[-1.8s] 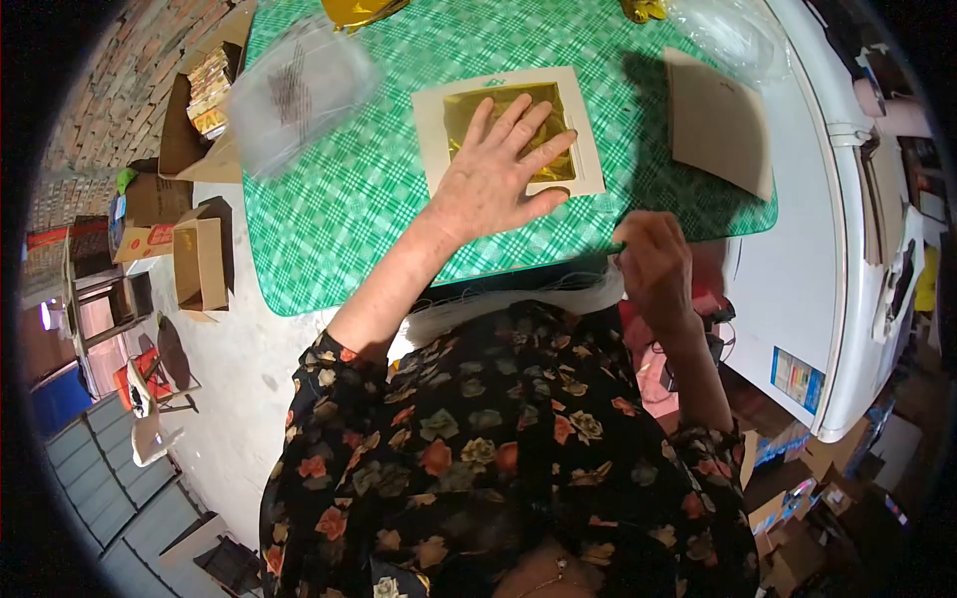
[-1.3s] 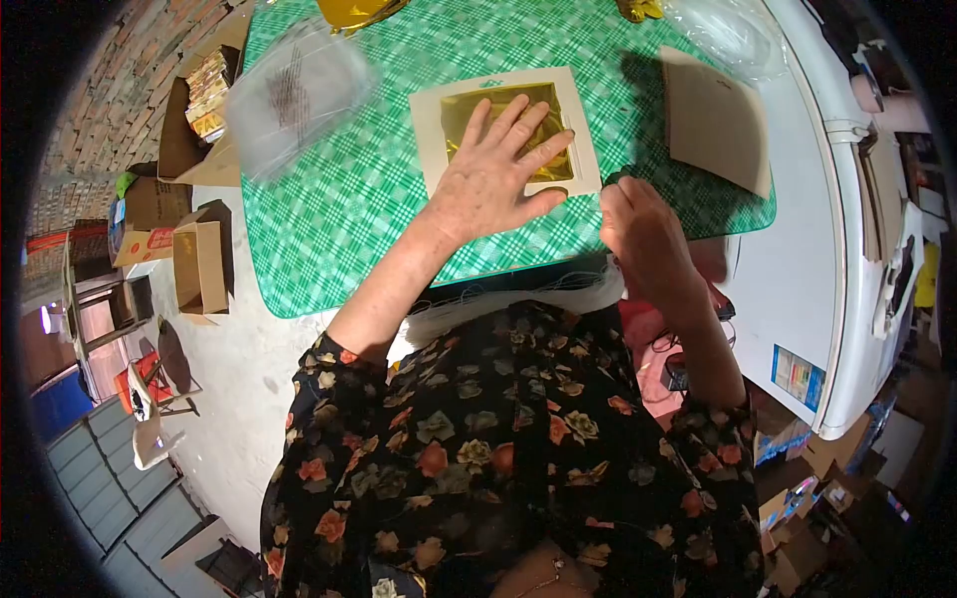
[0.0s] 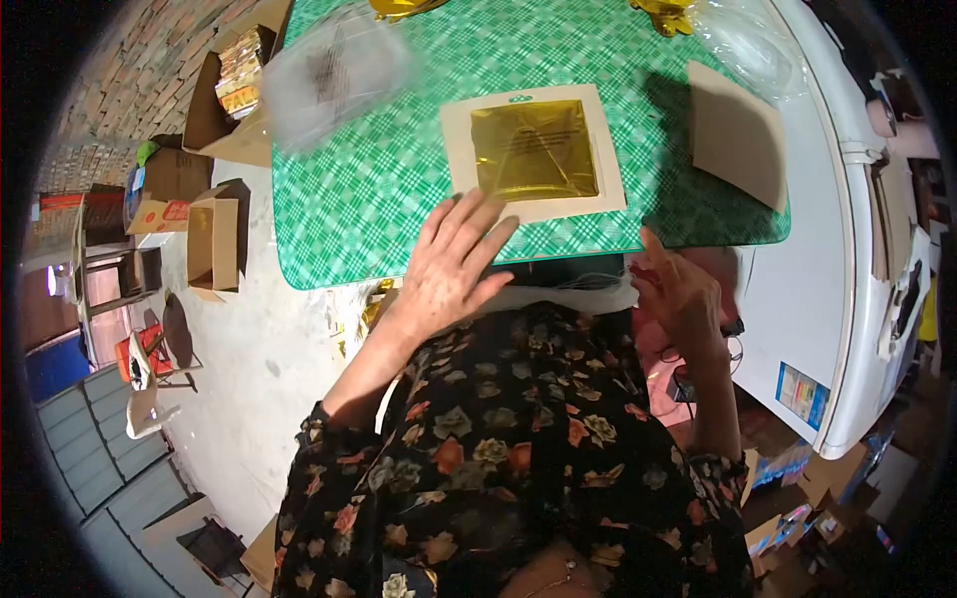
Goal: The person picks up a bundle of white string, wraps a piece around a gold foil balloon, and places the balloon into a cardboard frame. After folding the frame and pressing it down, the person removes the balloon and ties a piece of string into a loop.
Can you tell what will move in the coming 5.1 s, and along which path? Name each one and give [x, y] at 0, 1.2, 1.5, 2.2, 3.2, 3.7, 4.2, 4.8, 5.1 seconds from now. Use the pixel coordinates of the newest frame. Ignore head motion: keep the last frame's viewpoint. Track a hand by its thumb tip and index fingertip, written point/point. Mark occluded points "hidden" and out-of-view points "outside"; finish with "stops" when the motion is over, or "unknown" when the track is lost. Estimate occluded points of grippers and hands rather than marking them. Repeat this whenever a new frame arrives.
gold foil balloon in bagged cardboard frame: [532, 152] [516, 168] [513, 164] [509, 162] [508, 163] [510, 162] [515, 167] [518, 174] [514, 194]
left hand: [512, 273]/[516, 219] [492, 276]/[494, 247] [490, 252]/[489, 221] [487, 235]/[481, 224] [479, 240]/[473, 229] [483, 237]/[479, 229] [492, 246]/[483, 222] [487, 274]/[491, 250] [472, 272]/[475, 260]
right hand: [639, 282]/[646, 233] [554, 289]/[540, 256] [534, 286]/[527, 246] [518, 283]/[510, 238] [487, 286]/[500, 246] [498, 287]/[497, 234] [528, 296]/[524, 248] [635, 258]/[619, 230] [613, 267]/[613, 251]

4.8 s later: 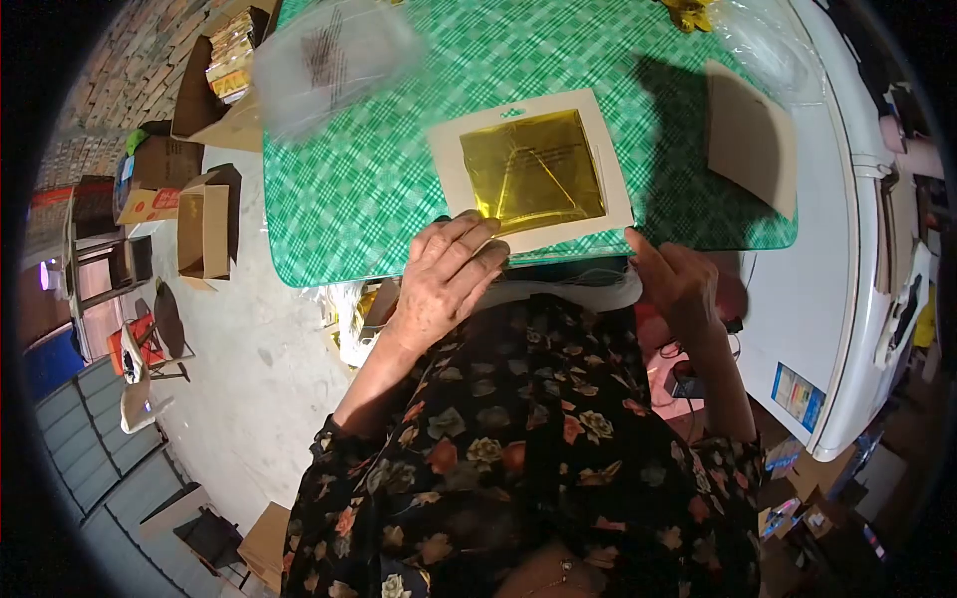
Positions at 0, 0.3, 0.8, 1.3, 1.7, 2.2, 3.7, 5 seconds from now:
gold foil balloon in bagged cardboard frame: [531, 170] [525, 191] [521, 191] [517, 188] [515, 187] [505, 193] [295, 384] [355, 347]
left hand: [494, 274]/[500, 250] [479, 274]/[484, 261] [473, 259]/[477, 248] [466, 261]/[477, 242] [474, 256]/[482, 233] [433, 285]/[428, 268] [302, 413]/[304, 411] [321, 348]/[320, 342]
right hand: [646, 261]/[633, 233] [624, 269]/[626, 254] [616, 247]/[623, 248] [603, 234]/[616, 236] [606, 227]/[614, 213] [607, 215]/[615, 200] [576, 269]/[570, 254] [623, 273]/[621, 260]

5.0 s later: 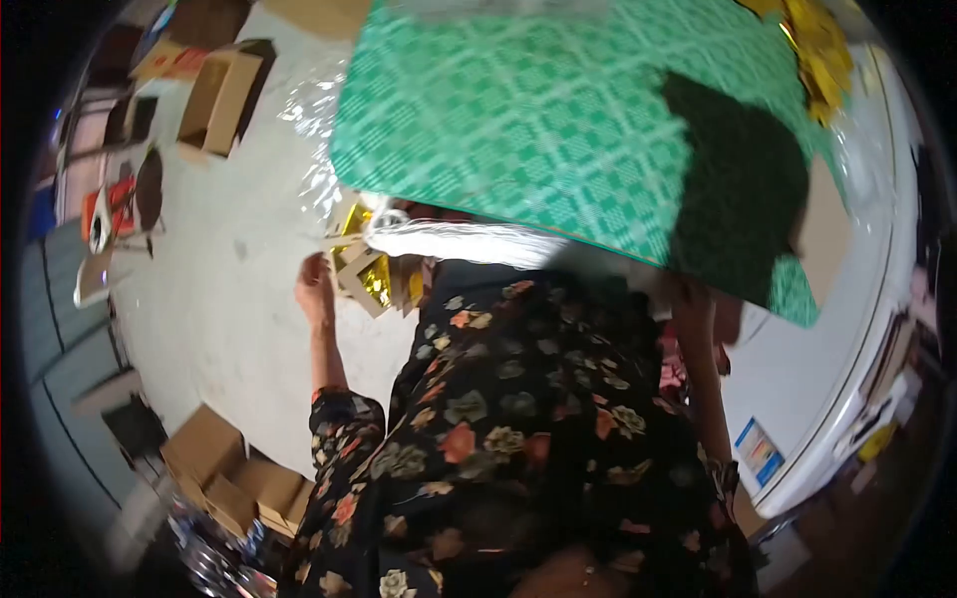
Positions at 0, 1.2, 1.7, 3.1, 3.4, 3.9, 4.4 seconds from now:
piece of white string: hidden hidden hidden [671, 280] [744, 265] [797, 134] [819, 125]
left hand: [323, 262]/[323, 254] [566, 240]/[577, 218] [610, 248]/[615, 237] [667, 285]/[669, 272] [752, 289]/[736, 301] [818, 73]/[823, 68] [804, 162]/[812, 148]
right hand: [669, 290]/[671, 279] [671, 274]/[675, 272] [690, 280]/[694, 268] [685, 303]/[678, 299] [744, 258]/[734, 244] [789, 229]/[763, 220] [851, 242]/[837, 233]

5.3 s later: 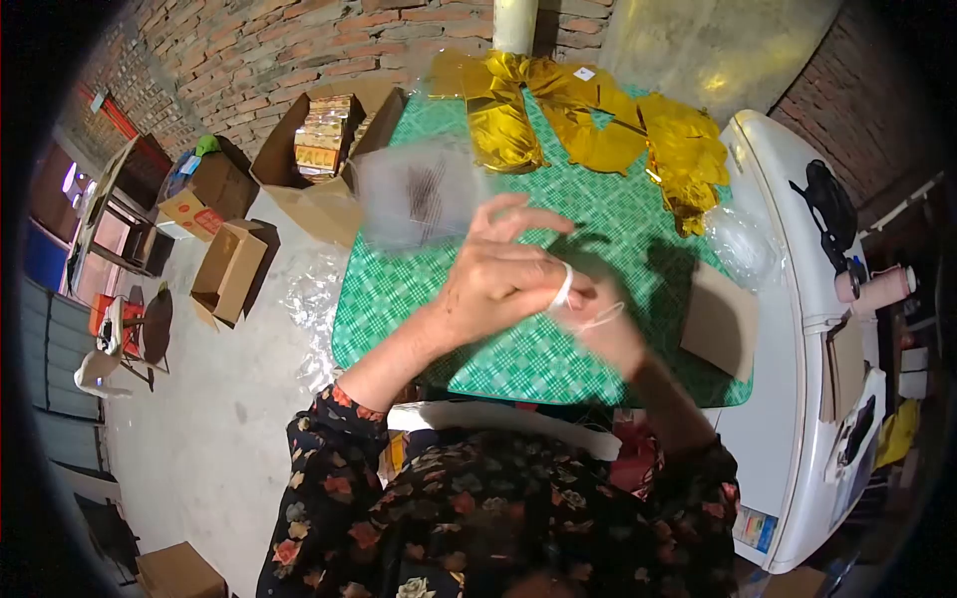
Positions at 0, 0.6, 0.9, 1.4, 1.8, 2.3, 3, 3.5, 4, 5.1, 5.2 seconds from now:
piece of white string: [564, 289] [562, 297] [563, 302] [554, 301] [557, 313] [557, 317] [561, 325] [567, 319] [479, 163] [453, 125] [453, 125]
left hand: [572, 304]/[572, 291] [567, 310]/[568, 304] [564, 309]/[566, 300] [561, 309]/[562, 301] [565, 313]/[570, 306] [566, 321]/[571, 307] [560, 321]/[568, 319] [553, 318]/[552, 309] [469, 157]/[467, 141] [359, 190]/[354, 183] [362, 190]/[356, 180]
right hand: [565, 301]/[554, 297] [586, 262]/[579, 262] [574, 283]/[566, 287] [539, 363]/[536, 365] [538, 350]/[533, 356] [550, 339]/[546, 343] [572, 321]/[570, 317] [583, 302]/[576, 318] [542, 359]/[533, 367] [534, 396]/[523, 376] [529, 353]/[521, 326]

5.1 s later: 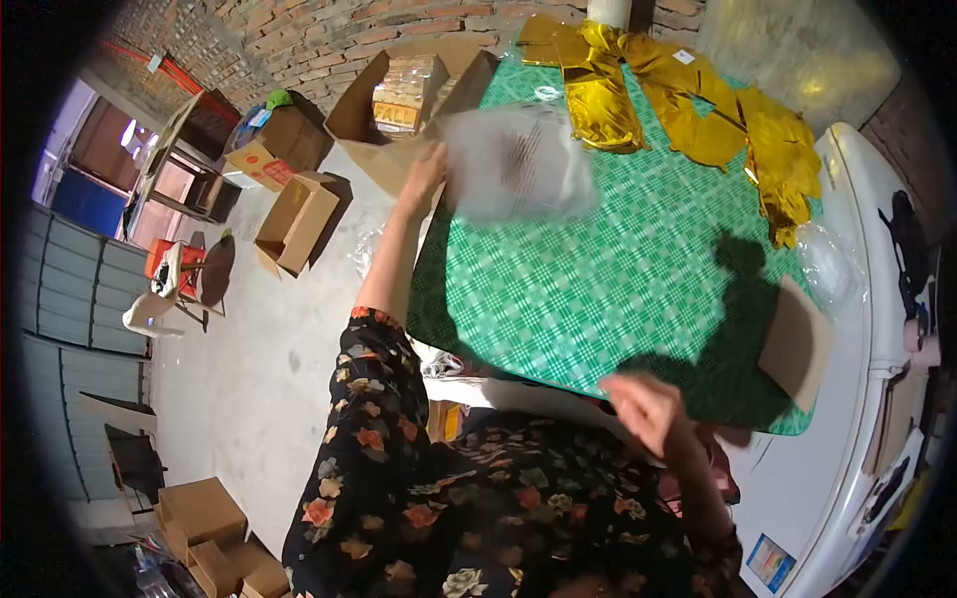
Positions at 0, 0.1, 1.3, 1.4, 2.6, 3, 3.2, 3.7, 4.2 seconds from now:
piece of white string: hidden hidden hidden hidden [644, 425] [748, 370] [758, 335] [675, 258] [758, 353]
left hand: [445, 151]/[439, 143] [447, 152]/[440, 141] [458, 147]/[442, 129] [452, 153]/[438, 135] [652, 388]/[665, 381] [747, 397]/[747, 393] [771, 347]/[762, 360] [678, 140]/[715, 164] [783, 330]/[780, 344]
right hand: [614, 398]/[605, 375] [617, 352]/[614, 321] [584, 232]/[587, 202] [599, 274]/[600, 252] [707, 433]/[712, 429] [720, 350]/[716, 324] [720, 344]/[708, 311] [660, 436]/[659, 420] [747, 359]/[732, 333]

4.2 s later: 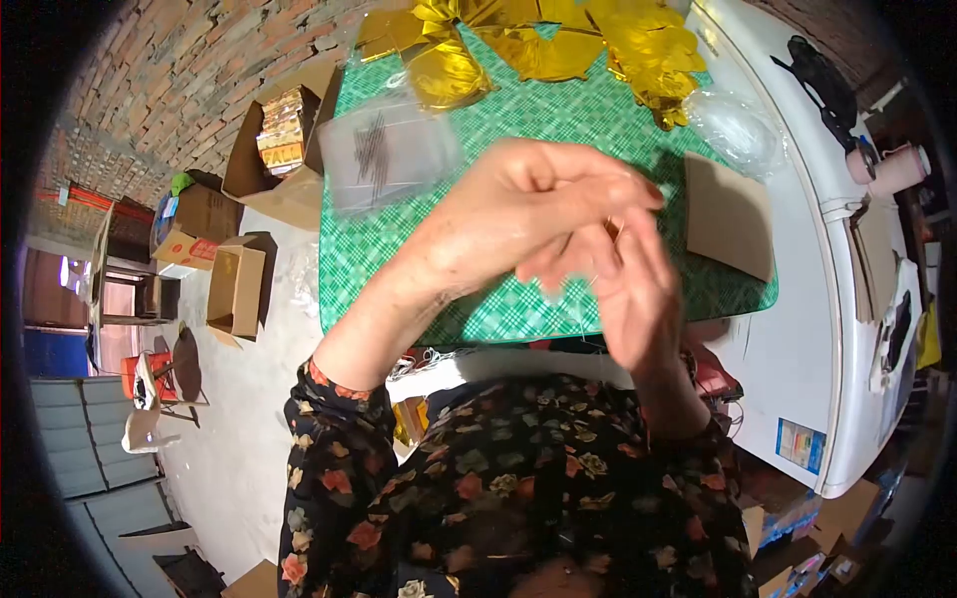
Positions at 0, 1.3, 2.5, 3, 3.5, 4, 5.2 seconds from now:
piece of white string: [622, 224] [593, 222] [572, 239] [561, 238] [563, 234] [558, 215] hidden
left hand: [617, 182]/[637, 203] [591, 249]/[606, 224] [566, 254]/[581, 233] [563, 251]/[575, 232] [557, 236]/[580, 220] [553, 227]/[568, 231] [429, 132]/[427, 103]
right hand: [622, 238]/[594, 218] [545, 325]/[537, 322] [557, 259]/[553, 264] [559, 284]/[551, 289] [579, 261]/[575, 274] [578, 226]/[561, 230] [633, 364]/[641, 358]

